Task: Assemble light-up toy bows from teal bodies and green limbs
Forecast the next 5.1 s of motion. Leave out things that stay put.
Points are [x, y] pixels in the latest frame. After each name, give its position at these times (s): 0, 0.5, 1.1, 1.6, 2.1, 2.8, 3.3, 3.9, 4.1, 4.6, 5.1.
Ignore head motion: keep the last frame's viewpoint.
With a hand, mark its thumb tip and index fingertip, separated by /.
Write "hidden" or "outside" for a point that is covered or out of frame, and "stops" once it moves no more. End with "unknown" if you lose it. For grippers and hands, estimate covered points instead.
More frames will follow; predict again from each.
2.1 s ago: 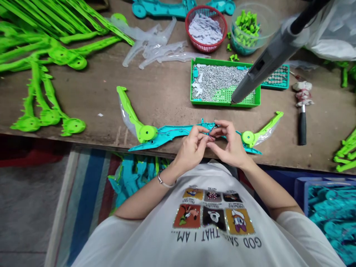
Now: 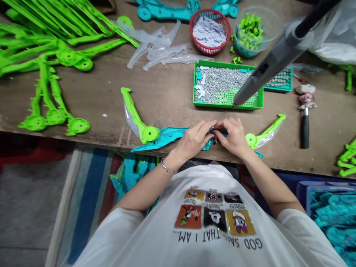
left hand: [212, 134]/[216, 123] [213, 133]/[218, 124] [214, 132]/[213, 134] [212, 136]/[217, 135] [216, 149]/[218, 133] [213, 153]/[216, 134] [213, 152]/[216, 134] [212, 151]/[215, 135] [213, 151]/[215, 135] [212, 150]/[216, 133] [213, 149]/[217, 132]
right hand: [215, 130]/[215, 130] [218, 131]/[219, 129] [224, 138]/[219, 137] [225, 127]/[218, 125] [222, 127]/[214, 123] [218, 127]/[219, 128] [214, 121]/[215, 122] [214, 130]/[213, 122] [213, 129]/[211, 122] [215, 127]/[212, 122] [242, 129]/[236, 128]

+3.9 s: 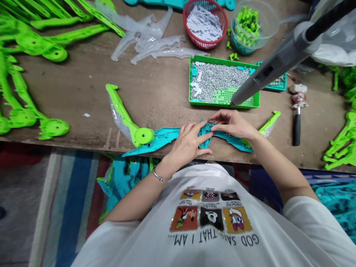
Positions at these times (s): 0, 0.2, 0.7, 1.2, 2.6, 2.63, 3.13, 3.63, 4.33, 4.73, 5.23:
teal bow cover shell: [179, 3] [179, 3] [179, 3] [179, 3] [179, 3] [179, 3] [179, 3] [179, 3] [179, 3] outside outside
left hand: [210, 152]/[212, 135] [210, 152]/[212, 135] [210, 151]/[213, 133] [211, 149]/[215, 132] [211, 147]/[215, 131] [211, 147]/[215, 131] [214, 144]/[217, 129] [215, 142]/[217, 128] [213, 143]/[217, 128] [212, 143]/[216, 128] [211, 140]/[217, 127]
right hand: [212, 130]/[211, 121] [210, 129]/[209, 122] [213, 127]/[209, 121] [240, 129]/[234, 128] [230, 134]/[232, 126] [230, 134]/[232, 127] [230, 132]/[224, 126] [228, 136]/[215, 132] unknown

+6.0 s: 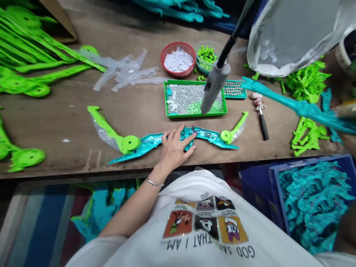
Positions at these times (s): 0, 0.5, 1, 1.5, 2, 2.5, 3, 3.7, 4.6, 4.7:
teal bow cover shell: [213, 82] [233, 137] [224, 129] [211, 124] [193, 125] [194, 127] [189, 133] [186, 140] [182, 142] [182, 142]
left hand: [193, 146]/[196, 134] [194, 146]/[194, 134] [194, 146]/[195, 135] [194, 148]/[196, 137] [194, 148]/[193, 140] [194, 148]/[192, 142] [195, 149]/[191, 143] [197, 154]/[191, 142] [108, 154]/[118, 144] [119, 158]/[116, 142]

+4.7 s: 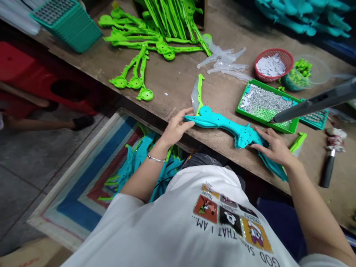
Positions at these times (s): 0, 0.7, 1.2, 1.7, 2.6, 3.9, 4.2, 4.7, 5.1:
teal bow body with green limbs: [236, 135] [236, 135] [237, 138] [238, 137] [238, 136] [237, 137] [236, 135] [240, 136] [247, 137]
teal bow cover shell: [243, 135] [243, 135] [242, 137] [245, 137] [245, 137] [243, 137] [243, 136] [250, 137] [262, 139]
left hand: [195, 121]/[194, 109] [231, 119]/[234, 111] [242, 137]/[246, 130] [244, 138]/[252, 130] [252, 138]/[246, 131] [253, 137]/[250, 129] [258, 151]/[268, 132] [264, 159]/[272, 153] [262, 160]/[272, 154]
right hand: [254, 145]/[255, 125] [251, 146]/[252, 125] [250, 144]/[251, 124] [243, 151]/[240, 150] [278, 167]/[285, 166] [277, 173]/[282, 167] [274, 174]/[285, 167] [275, 174]/[280, 171] [276, 176]/[284, 173]

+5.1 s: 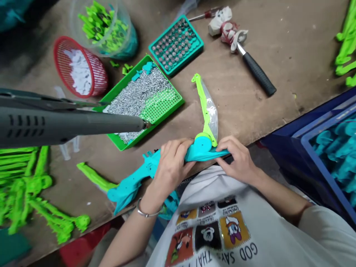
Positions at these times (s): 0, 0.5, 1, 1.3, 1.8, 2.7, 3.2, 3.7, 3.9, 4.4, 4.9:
teal bow body with green limbs: [156, 165] [159, 162] [158, 161] [155, 164] [156, 163] [160, 167] [158, 168] [160, 171] [162, 170] [157, 169] [151, 166]
teal bow cover shell: [156, 163] [159, 160] [158, 159] [154, 162] [155, 161] [161, 165] [159, 166] [162, 170] [163, 169] [159, 169] [152, 165]
left hand: [196, 158]/[195, 142] [195, 158]/[196, 141] [196, 154]/[196, 136] [203, 154]/[196, 127] [202, 153]/[194, 123] [157, 165]/[159, 148] [163, 154]/[166, 147] [206, 147]/[197, 145] [207, 148]/[198, 145] [203, 141]/[194, 139] [202, 138]/[190, 136]
right hand: [219, 156]/[217, 152] [219, 154]/[213, 151] [216, 154]/[213, 146] [216, 151]/[220, 143] [215, 149]/[220, 140] [153, 182]/[163, 169] [150, 183]/[164, 170] [149, 182]/[167, 174] [149, 181]/[161, 174] [208, 149]/[209, 146] [211, 145]/[210, 145]

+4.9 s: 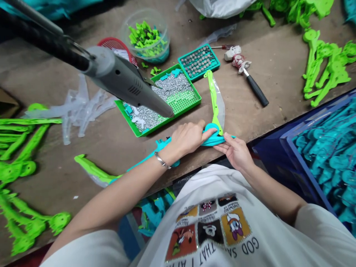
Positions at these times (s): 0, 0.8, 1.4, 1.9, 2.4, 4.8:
teal bow body with green limbs: [168, 151] [160, 148] [155, 153] [149, 154] [153, 150] [150, 152]
teal bow cover shell: [169, 150] [160, 147] [154, 152] [149, 153] [152, 149] [150, 151]
gray electric screwdriver: [125, 80] [125, 80] [125, 80] [125, 80] [125, 73] [181, 140]
left hand: [215, 130]/[200, 131] [215, 130]/[202, 138] [183, 144]/[191, 153] [193, 143]/[194, 146] [190, 141]/[188, 138] [188, 139]/[187, 140]
right hand: [224, 134]/[221, 137] [211, 151]/[216, 156] [205, 149]/[218, 156] [205, 151]/[219, 156] [145, 111]/[137, 85] [177, 165]/[185, 149]

